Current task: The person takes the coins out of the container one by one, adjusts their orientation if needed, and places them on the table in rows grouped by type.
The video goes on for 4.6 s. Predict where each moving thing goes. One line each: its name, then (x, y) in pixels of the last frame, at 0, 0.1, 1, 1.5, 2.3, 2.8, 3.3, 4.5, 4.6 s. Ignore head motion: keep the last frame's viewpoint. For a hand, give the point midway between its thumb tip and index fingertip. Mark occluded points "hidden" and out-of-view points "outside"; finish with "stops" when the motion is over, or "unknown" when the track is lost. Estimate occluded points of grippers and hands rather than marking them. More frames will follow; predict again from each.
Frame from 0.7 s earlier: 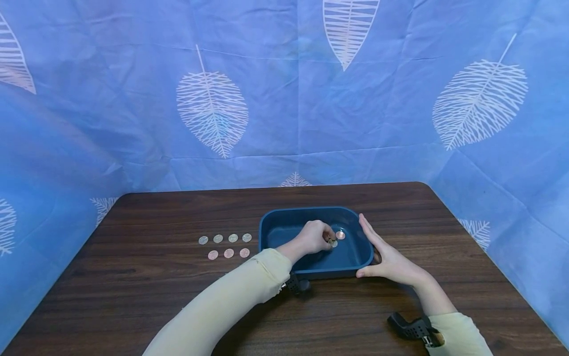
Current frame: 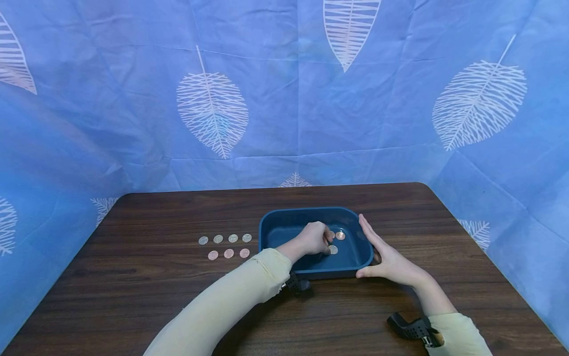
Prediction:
silver coin: (333, 250) (334, 251) (334, 254) (334, 254) (337, 247) (313, 237) (270, 229) (192, 239) (191, 239)
left hand: (339, 250) (339, 251) (342, 255) (342, 255) (345, 249) (322, 235) (280, 228) (200, 237) (199, 238)

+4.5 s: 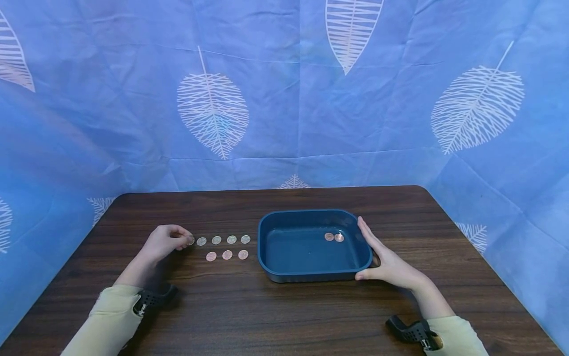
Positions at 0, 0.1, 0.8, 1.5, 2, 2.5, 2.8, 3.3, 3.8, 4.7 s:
left hand: (199, 238) (197, 239) (195, 240) (194, 240) (212, 218) (259, 204) (283, 206) (324, 212) (341, 227) (338, 243)

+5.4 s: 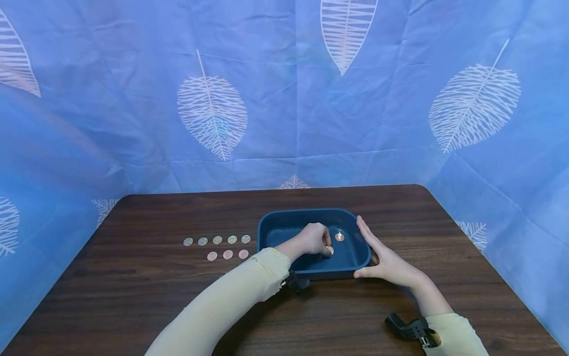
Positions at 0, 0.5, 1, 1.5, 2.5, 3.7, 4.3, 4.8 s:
copper coin: (329, 250) (331, 251) (319, 246) (252, 230) (197, 256) stops
left hand: (338, 251) (342, 251) (330, 243) (262, 226) (207, 252) (224, 220) (291, 207) (347, 216)

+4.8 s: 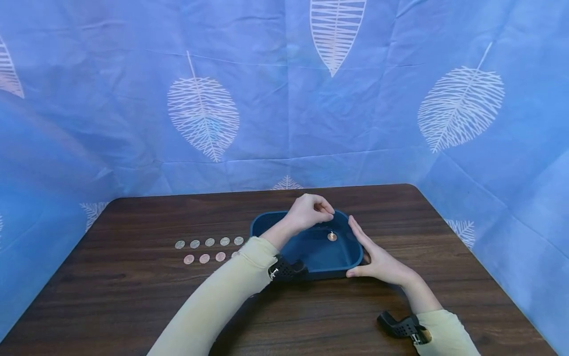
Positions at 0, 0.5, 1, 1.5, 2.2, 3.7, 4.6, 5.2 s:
shiny copper coin: (332, 236) (332, 236) (332, 236) (331, 240) (330, 246) (245, 224) (197, 236) (175, 251)
left hand: (339, 216) (345, 227) (343, 233) (341, 240) (339, 246) (256, 220) (205, 231) (185, 246)

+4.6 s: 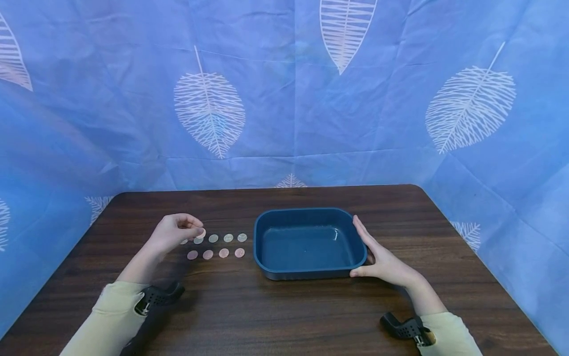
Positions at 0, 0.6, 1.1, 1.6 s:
shiny copper coin: (201, 232) (179, 247) (177, 255) (177, 255)
left hand: (210, 228) (189, 242) (187, 251) (186, 252)

